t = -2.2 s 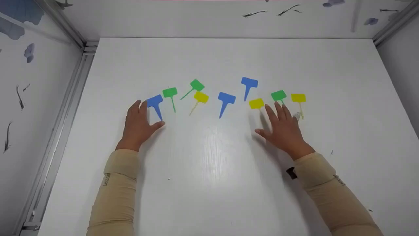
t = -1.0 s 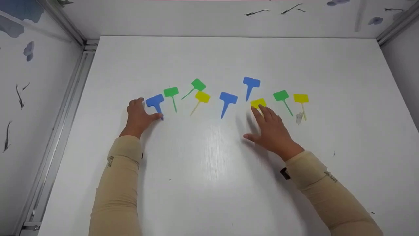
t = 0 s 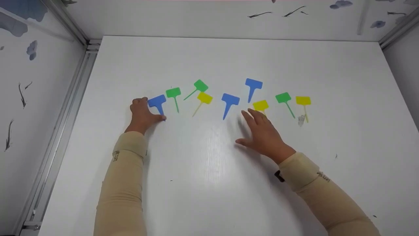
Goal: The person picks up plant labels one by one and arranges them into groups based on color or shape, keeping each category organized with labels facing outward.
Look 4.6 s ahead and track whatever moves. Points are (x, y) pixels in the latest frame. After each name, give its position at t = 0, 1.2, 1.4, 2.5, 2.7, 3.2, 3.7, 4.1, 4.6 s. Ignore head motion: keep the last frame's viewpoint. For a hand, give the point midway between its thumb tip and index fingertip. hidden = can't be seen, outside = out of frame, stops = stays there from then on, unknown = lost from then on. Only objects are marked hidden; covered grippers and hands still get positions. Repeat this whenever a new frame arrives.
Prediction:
blue T-shaped plant label: (158, 104) (157, 102) (156, 102) (153, 102) (152, 103) (152, 102) (150, 106) (151, 115) (151, 121)
left hand: (159, 108) (159, 108) (159, 107) (156, 105) (155, 105) (154, 105) (151, 109) (152, 117) (152, 122)

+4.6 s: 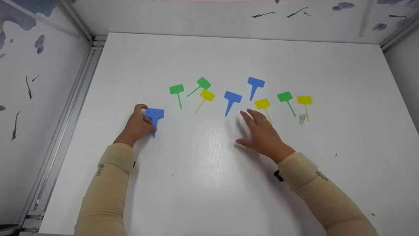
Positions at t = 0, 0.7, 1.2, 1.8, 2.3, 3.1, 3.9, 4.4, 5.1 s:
left hand: (155, 118) (156, 121) (157, 123) (157, 122) (156, 122) (157, 123) (156, 124) (156, 124) (158, 128)

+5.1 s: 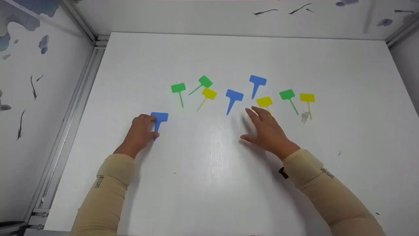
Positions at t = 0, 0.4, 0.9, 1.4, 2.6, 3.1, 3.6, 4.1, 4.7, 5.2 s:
right hand: (247, 124) (248, 118) (247, 109) (244, 102) (237, 101) stops

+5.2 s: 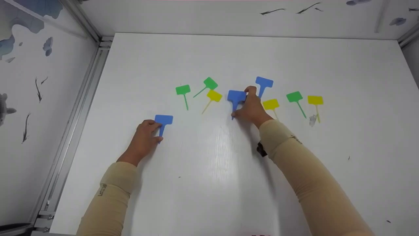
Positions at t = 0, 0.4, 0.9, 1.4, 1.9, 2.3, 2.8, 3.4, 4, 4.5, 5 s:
blue T-shaped plant label: (236, 99) (236, 99) (237, 101) (239, 102) (234, 105) (228, 108) (221, 111) (212, 113) (202, 115) (195, 117) (190, 120)
right hand: (241, 103) (241, 102) (245, 102) (246, 105) (242, 106) (236, 109) (228, 113) (219, 115) (209, 117) (204, 119) (199, 122)

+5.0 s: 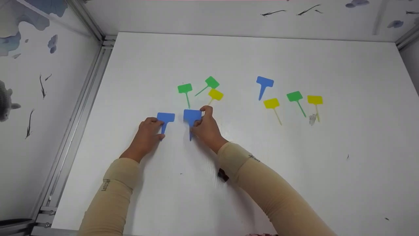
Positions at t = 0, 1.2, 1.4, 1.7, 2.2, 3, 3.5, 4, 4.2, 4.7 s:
blue T-shaped plant label: (192, 118) (187, 120) (186, 121) stops
right hand: (200, 120) (194, 121) (193, 121) (193, 122) (192, 122) (191, 122) (191, 122) (190, 122) (190, 122) (195, 124)

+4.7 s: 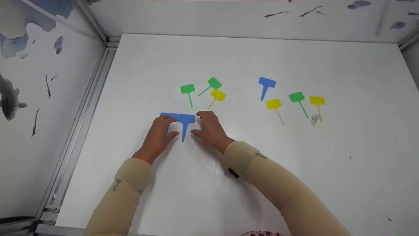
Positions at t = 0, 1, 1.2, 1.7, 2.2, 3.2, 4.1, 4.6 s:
left hand: (182, 127) (190, 131) stops
right hand: (198, 124) (223, 120) (230, 114) (244, 107) (255, 101) (272, 88) stops

